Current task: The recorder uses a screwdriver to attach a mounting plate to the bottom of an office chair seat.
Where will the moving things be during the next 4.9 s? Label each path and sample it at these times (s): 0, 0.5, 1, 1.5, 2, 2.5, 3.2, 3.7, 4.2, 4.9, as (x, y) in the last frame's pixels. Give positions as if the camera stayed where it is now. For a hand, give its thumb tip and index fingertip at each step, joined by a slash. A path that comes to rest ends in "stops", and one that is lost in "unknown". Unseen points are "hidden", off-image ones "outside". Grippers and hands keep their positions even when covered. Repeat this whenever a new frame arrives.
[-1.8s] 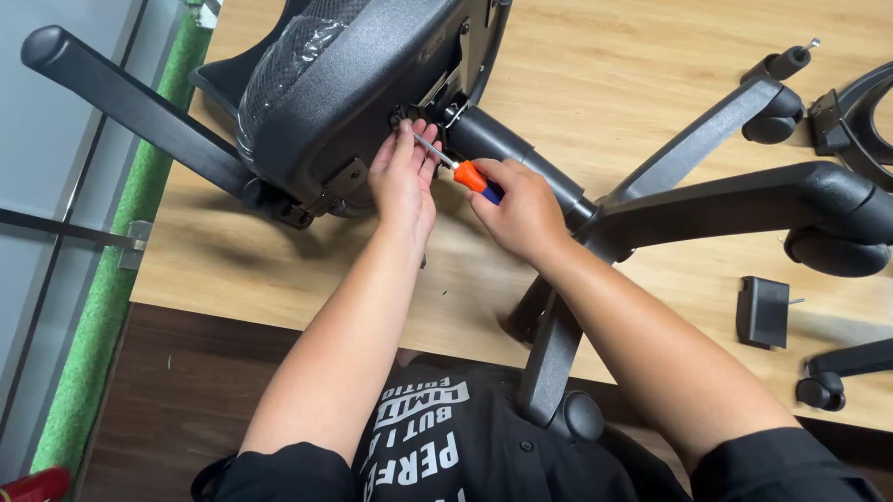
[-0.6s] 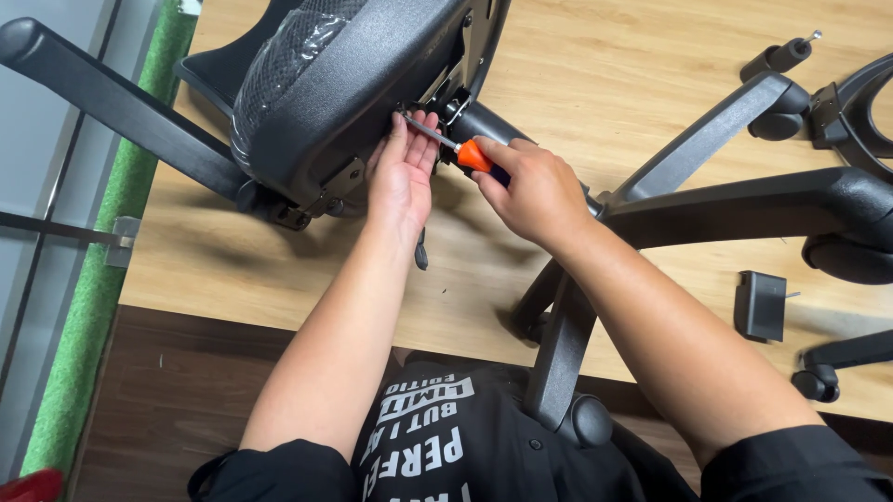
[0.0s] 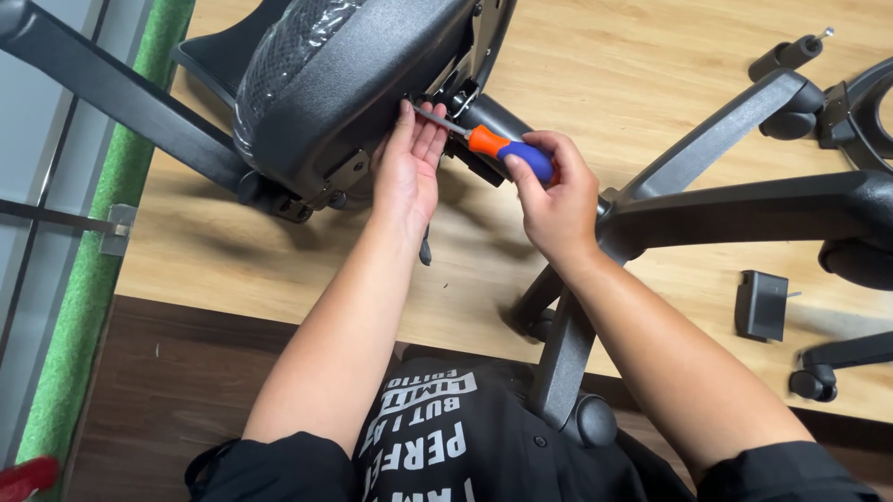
left hand: (405, 107)/(417, 104) (402, 108)/(416, 104) (405, 110)/(421, 104) (410, 103)/(423, 106) (421, 115)/(432, 106) (414, 107)/(430, 107) (418, 106)/(431, 110) (416, 102)/(428, 108) (412, 103)/(428, 107) (420, 111)/(429, 101)
right hand: (510, 161)/(524, 142) (518, 161)/(529, 139) (517, 165)/(523, 154) (512, 173)/(518, 156) (509, 180)/(525, 154) (513, 183)/(526, 159) (517, 185)/(533, 161) (523, 172)/(533, 163) (531, 168)/(531, 170) (529, 167)/(533, 165)

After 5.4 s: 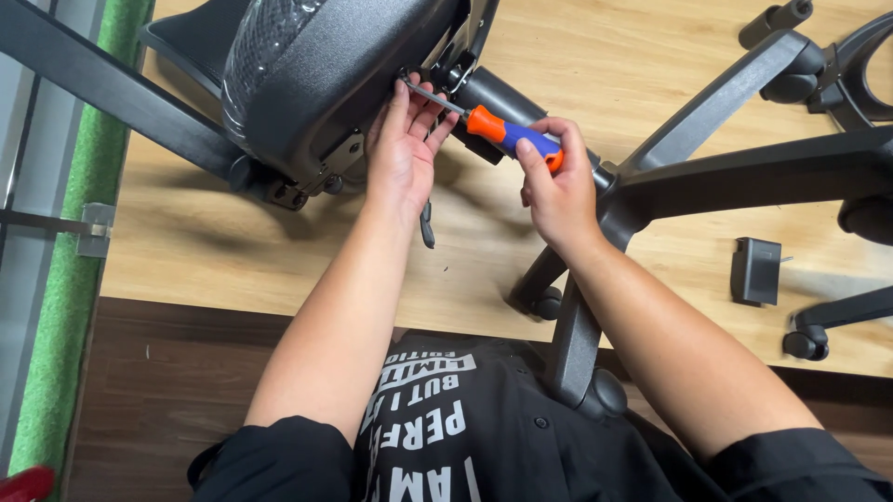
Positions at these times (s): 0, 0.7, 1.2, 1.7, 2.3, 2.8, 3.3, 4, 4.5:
black office chair: (433, 72) (433, 72) (433, 72) (433, 72) (433, 72) (433, 72) (433, 72) (437, 75) (450, 80)
left hand: (399, 85)/(416, 78) (408, 80)/(424, 84) (406, 77)/(419, 82) (408, 85)/(416, 76) (409, 82)/(415, 79) (413, 85)/(422, 86) (416, 79)/(424, 86) (323, 108)/outside (325, 105)/outside
right hand: (523, 141)/(530, 134) (525, 143)/(528, 154) (530, 137)/(537, 125) (531, 132)/(527, 149) (521, 144)/(525, 144) (530, 140)/(525, 149) (516, 153)/(526, 138) (509, 157)/(526, 127) (511, 162)/(527, 129)

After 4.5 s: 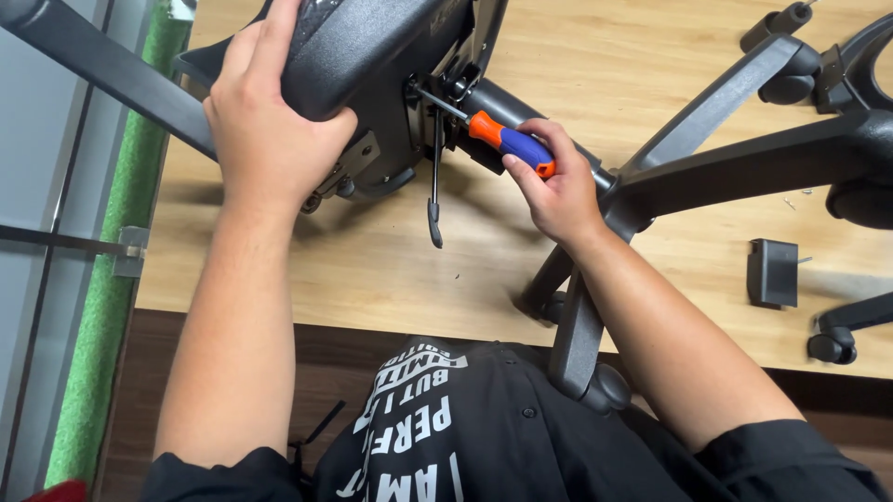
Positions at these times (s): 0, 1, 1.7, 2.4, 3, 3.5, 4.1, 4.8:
orange and blue screwdriver: (484, 128) (500, 105) (487, 128) (490, 130) (497, 129) (503, 104) (494, 122) (496, 120)
left hand: (334, 108)/outside (328, 119)/(292, 3) (329, 118)/(291, 12) (331, 118)/(296, 18) (331, 117)/(296, 23) (333, 115)/(300, 35) (331, 114)/(299, 41) (327, 120)/(296, 41)
right hand: (507, 161)/(520, 130) (539, 108)/(550, 98) (509, 159)/(535, 128) (532, 146)/(541, 154) (548, 131)/(538, 150) (548, 93)/(560, 107) (542, 125)/(548, 131) (551, 105)/(532, 144)

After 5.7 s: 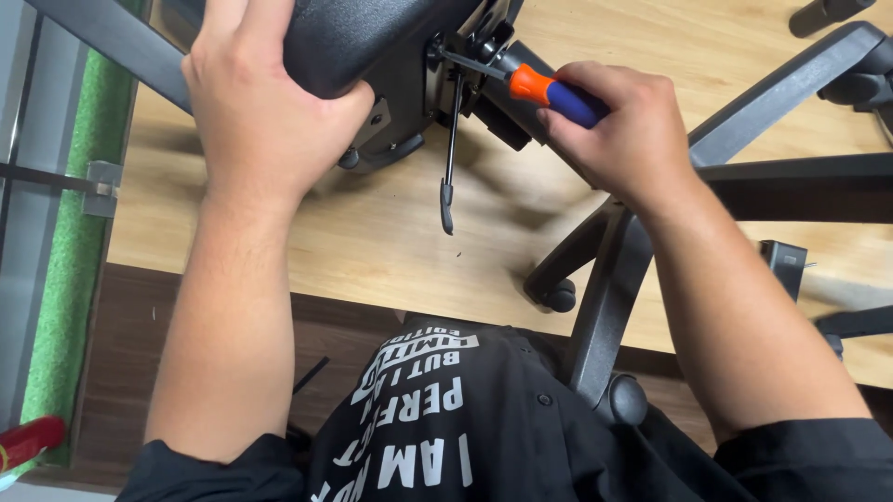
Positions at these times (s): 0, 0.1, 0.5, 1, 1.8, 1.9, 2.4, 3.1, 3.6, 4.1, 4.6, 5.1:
orange and blue screwdriver: (527, 84) (529, 85) (527, 91) (527, 99) (530, 111) (527, 107) (526, 109) (527, 108) (527, 111) (531, 103) (519, 110) (517, 120)
black office chair: (465, 46) (465, 48) (461, 51) (458, 48) (455, 50) (454, 52) (452, 49) (453, 51) (446, 57) stops
left hand: (345, 75)/outside (345, 77)/outside (350, 77)/outside (351, 79)/outside (352, 86)/outside (355, 92)/outside (356, 88)/(318, 2) (351, 88)/outside (350, 96)/outside (353, 91)/(313, 8) (349, 92)/outside (346, 97)/outside
right hand: (546, 115)/(559, 77) (547, 116)/(559, 75) (537, 120)/(555, 91) (549, 112)/(547, 119) (530, 140)/(555, 116) (536, 133)/(553, 107) (521, 130)/(533, 130) (519, 86)/(528, 127) (507, 130)/(537, 124) (504, 114)/(534, 129) (495, 112)/(528, 151) (502, 133)/(529, 119)

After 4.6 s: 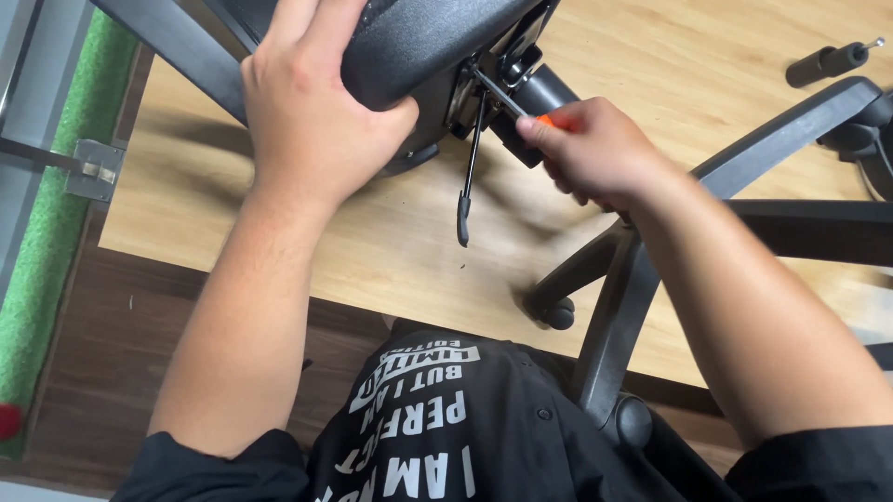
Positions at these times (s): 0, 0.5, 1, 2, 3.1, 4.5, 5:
orange and blue screwdriver: (541, 124) (539, 133) (533, 141) (561, 108) (551, 114) (537, 180) (469, 176)
black office chair: (495, 64) (493, 63) (493, 64) (493, 61) (490, 59) (477, 45) (477, 45)
small black screw: (473, 68) (471, 73) (471, 73) (471, 65) (469, 64) hidden (454, 85)
left hand: (392, 90)/outside (389, 96)/outside (390, 96)/outside (389, 99)/outside (387, 92)/outside (462, 31)/(477, 45) (468, 89)/(476, 94)
right hand: (519, 124)/(545, 164) (524, 144)/(550, 134) (516, 161)/(542, 142) (588, 127)/(614, 108) (584, 145)/(601, 130) (563, 195)/(574, 194) (478, 184)/(506, 168)

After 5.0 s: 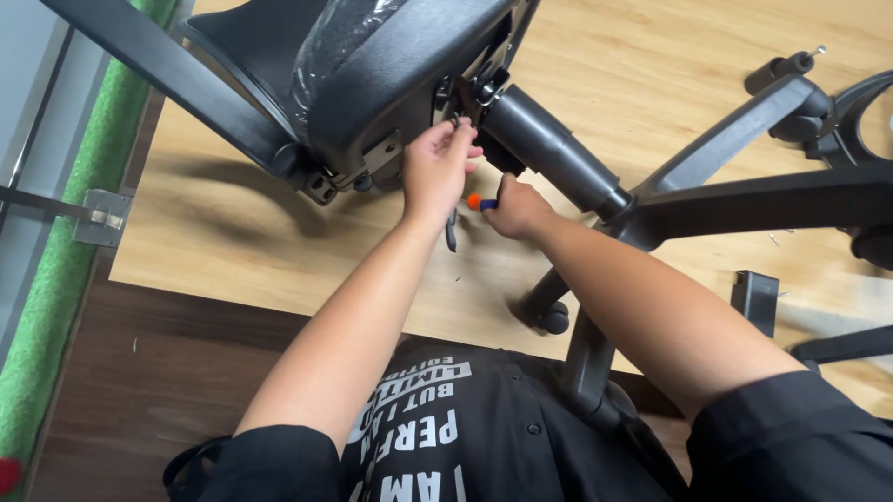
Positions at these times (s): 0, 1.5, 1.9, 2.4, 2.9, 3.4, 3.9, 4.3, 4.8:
black office chair: (467, 84) (467, 84) (481, 87) (477, 92) (476, 93) (442, 55) (410, 30) (402, 24) (399, 24)
small black screw: (455, 121) (473, 96) (471, 93) (467, 93) (479, 93) (457, 66) (435, 25) (431, 19) (430, 17)
left hand: (468, 124)/(475, 127) (447, 141)/(401, 103) (403, 112)/outside (404, 109)/outside (406, 101)/outside (348, 58)/(331, 0) (335, 28)/outside (321, 24)/outside (322, 28)/outside
right hand: (483, 210)/(509, 194) (475, 98)/(483, 103) (465, 100)/(477, 98) (467, 98)/(477, 86) (480, 103)/(496, 82) (457, 69)/(459, 56) (433, 31)/(438, 22) (427, 25)/(433, 15) (425, 22)/(427, 13)

